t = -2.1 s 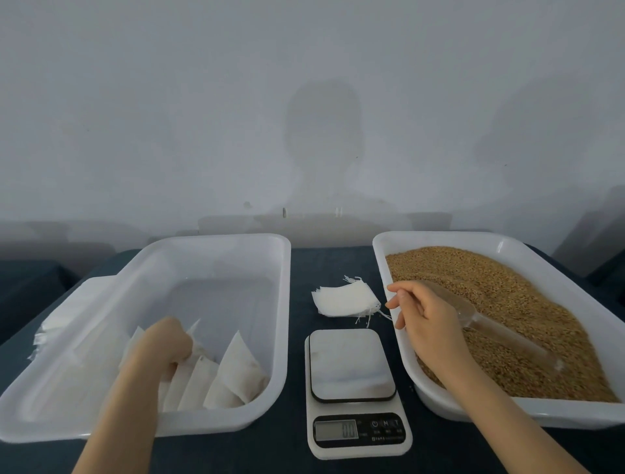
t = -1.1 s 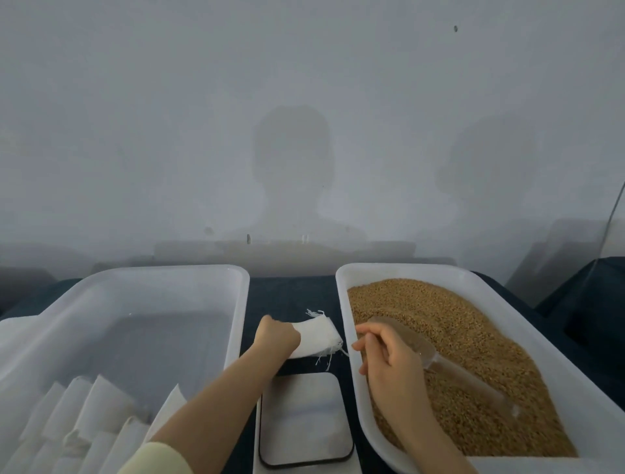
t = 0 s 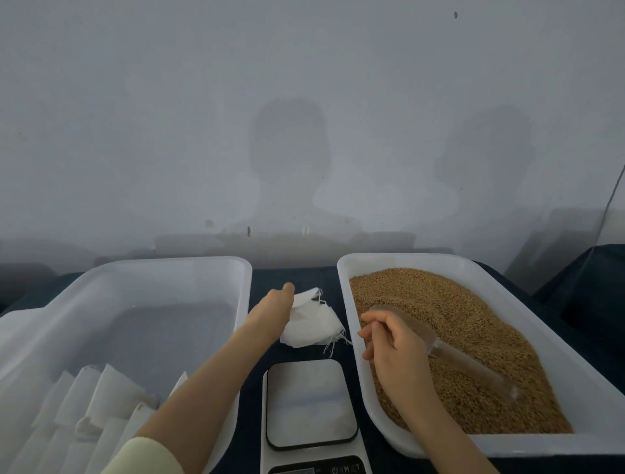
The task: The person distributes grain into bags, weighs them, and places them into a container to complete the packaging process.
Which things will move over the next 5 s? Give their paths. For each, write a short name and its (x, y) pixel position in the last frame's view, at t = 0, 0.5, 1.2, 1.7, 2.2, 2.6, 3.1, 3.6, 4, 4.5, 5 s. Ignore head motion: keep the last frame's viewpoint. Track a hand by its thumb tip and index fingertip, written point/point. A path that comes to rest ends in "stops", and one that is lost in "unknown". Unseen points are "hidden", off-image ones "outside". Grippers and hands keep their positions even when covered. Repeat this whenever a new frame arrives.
white drawstring pouch: (303, 299) (307, 304) (322, 307) (317, 324) (311, 354) (310, 361) (312, 361) (309, 359) (306, 329) (320, 353) (310, 352)
left hand: (279, 309)/(284, 302) (282, 303)/(285, 301) (318, 311)/(327, 314) (309, 354)/(326, 313) (311, 330)/(321, 340) (316, 335)/(320, 344) (313, 338)/(313, 353) (311, 336)/(314, 350) (323, 349)/(308, 360) (341, 374)/(332, 318) (335, 361)/(329, 326)
right hand: (373, 322)/(360, 322) (373, 323)/(360, 322) (349, 301)/(335, 310) (327, 322)/(330, 319) (325, 336)/(315, 327) (312, 340)/(310, 334) (322, 341)/(325, 340) (313, 345)/(318, 336) (331, 344)/(322, 356) (329, 339)/(329, 353) (320, 341)/(309, 337)

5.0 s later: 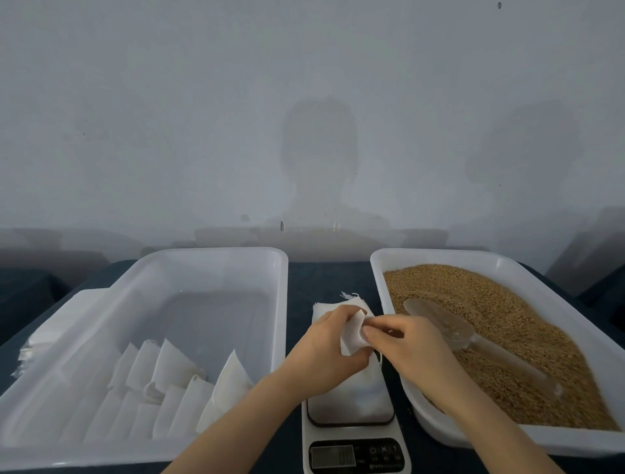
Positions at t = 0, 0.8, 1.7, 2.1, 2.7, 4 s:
clear plastic scoop: (474, 338) (474, 338) (473, 336) (556, 316) (474, 326) (458, 332)
white drawstring pouch: (354, 334) (362, 340) (357, 355) (357, 359) stops
left hand: (374, 348)/(367, 314) (380, 363)/(369, 312) (368, 367)/(368, 318) (368, 369)/(366, 324) (368, 370)/(367, 324) (376, 370)/(368, 325)
right hand: (361, 327)/(351, 322) (377, 324)/(365, 324) (478, 348)/(480, 340) (590, 332)/(562, 298) (482, 327)/(468, 303) (469, 346)/(444, 319)

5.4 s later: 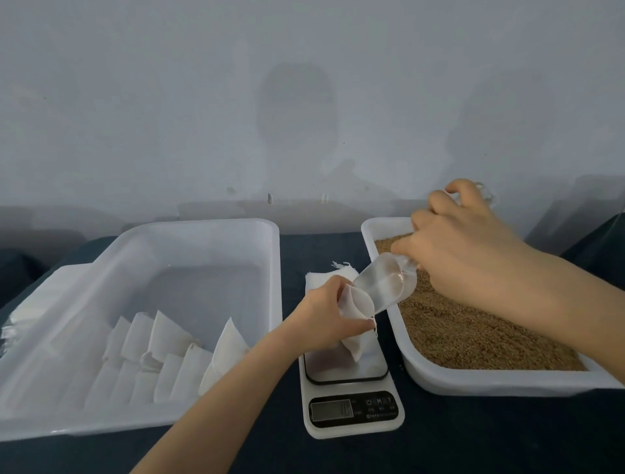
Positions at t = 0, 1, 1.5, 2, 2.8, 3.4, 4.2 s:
clear plastic scoop: (408, 266) (426, 259) (466, 238) (470, 289) (472, 295) stops
left hand: (375, 320)/(356, 285) (372, 320)/(354, 290) (373, 320)/(353, 291) (372, 319)/(354, 292) (371, 325)/(352, 303) (335, 299)/(329, 302) (337, 307)/(330, 307)
right hand: (436, 244)/(401, 248) (480, 263)/(433, 248) (477, 258)/(473, 240) (474, 301)/(470, 299) (353, 327)/(346, 311) (369, 296)/(365, 287) (360, 305)/(355, 299)

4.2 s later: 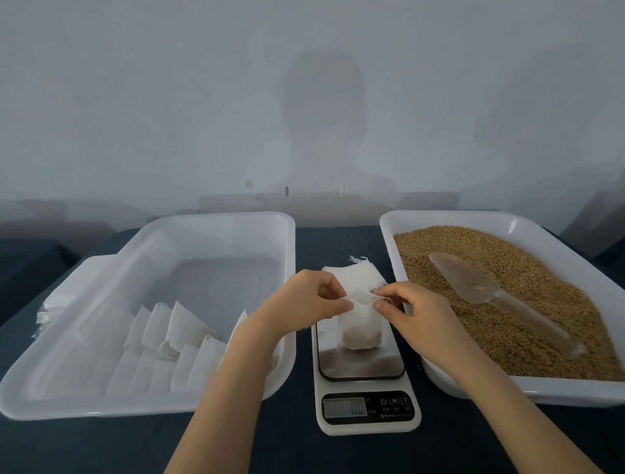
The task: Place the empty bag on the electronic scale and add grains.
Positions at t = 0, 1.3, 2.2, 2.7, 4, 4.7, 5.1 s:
white drawstring pouch: (360, 322) (362, 320) (353, 320) (371, 315) (207, 319) (202, 323) (202, 323)
left hand: (352, 303)/(345, 303) (356, 309)/(345, 302) (344, 303)/(341, 303) (368, 327)/(364, 305) (201, 322)/(191, 325) (317, 264)/(314, 261) (323, 278)/(330, 278)
right hand: (375, 302)/(370, 295) (386, 293)/(371, 289) (374, 307)/(366, 299) (386, 290)/(379, 293) (407, 277)/(394, 271) (425, 273)/(412, 267) (424, 275)/(411, 271)

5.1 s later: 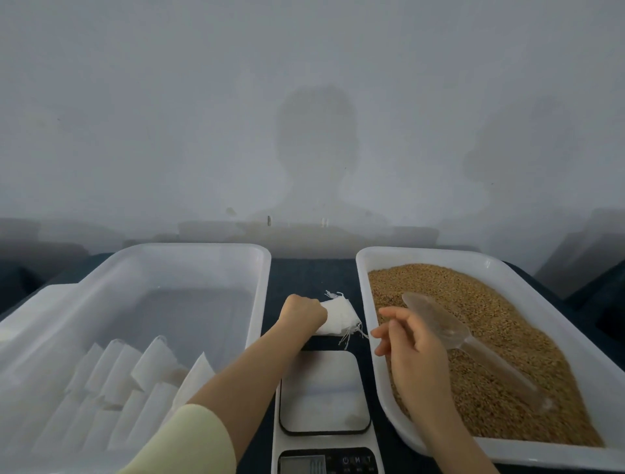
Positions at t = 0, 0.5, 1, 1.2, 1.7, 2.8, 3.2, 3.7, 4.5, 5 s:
clear plastic scoop: (468, 341) (468, 341) (468, 341) (468, 341) (468, 341) (468, 341) (468, 341) (468, 341) (468, 342) (500, 327)
white drawstring pouch: (335, 316) (320, 315) (323, 376) (323, 368) (325, 355) (327, 382) (316, 367) (323, 367) (316, 371) (318, 375)
left hand: (295, 315)/(303, 314) (319, 315)/(314, 315) (308, 353)/(313, 364) (310, 350)/(313, 357) (302, 315)/(302, 314) (331, 369)/(316, 385) (342, 394)/(331, 355) (339, 386)/(336, 342) (343, 382)/(337, 342) (343, 389)/(335, 340)
right hand: (390, 321)/(377, 317) (381, 317)/(370, 306) (339, 348)/(329, 358) (337, 355)/(327, 363) (341, 351)/(342, 363) (334, 367)/(318, 369) (327, 372)/(328, 368) (330, 357)/(325, 365) (465, 347)/(479, 331) (532, 346)/(522, 328)

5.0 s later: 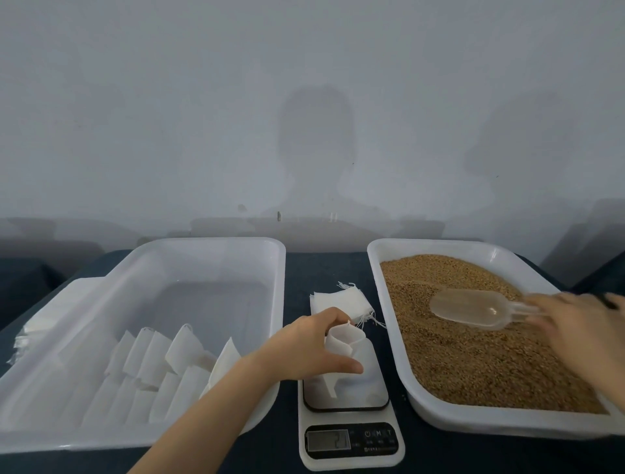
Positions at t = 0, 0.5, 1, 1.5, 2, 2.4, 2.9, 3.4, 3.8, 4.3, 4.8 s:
clear plastic scoop: (510, 311) (476, 324) (489, 332) (495, 320) (439, 311) (426, 316) (421, 313) (408, 304) (401, 294) (403, 294) (509, 297)
white drawstring pouch: (341, 355) (340, 350) (340, 350) (341, 350) (341, 350) (332, 361) (331, 369) (329, 371) (340, 351) stops
left hand: (365, 367)/(354, 324) (363, 361)/(350, 321) (363, 359)/(350, 322) (361, 361)/(350, 319) (362, 361)/(350, 317) (362, 358)/(351, 324) (364, 359)/(353, 330) (366, 356)/(356, 327) (366, 355)/(355, 323) (359, 351)/(350, 320) (361, 350)/(350, 323)
right hand: (540, 327)/(531, 311) (493, 321)/(476, 306) (505, 335)/(490, 321) (515, 336)/(495, 315) (458, 309)/(437, 290) (441, 305)/(422, 295) (428, 286)/(409, 286) (425, 278)/(408, 276) (461, 280)/(430, 284) (471, 285)/(427, 271) (557, 314)/(521, 290)

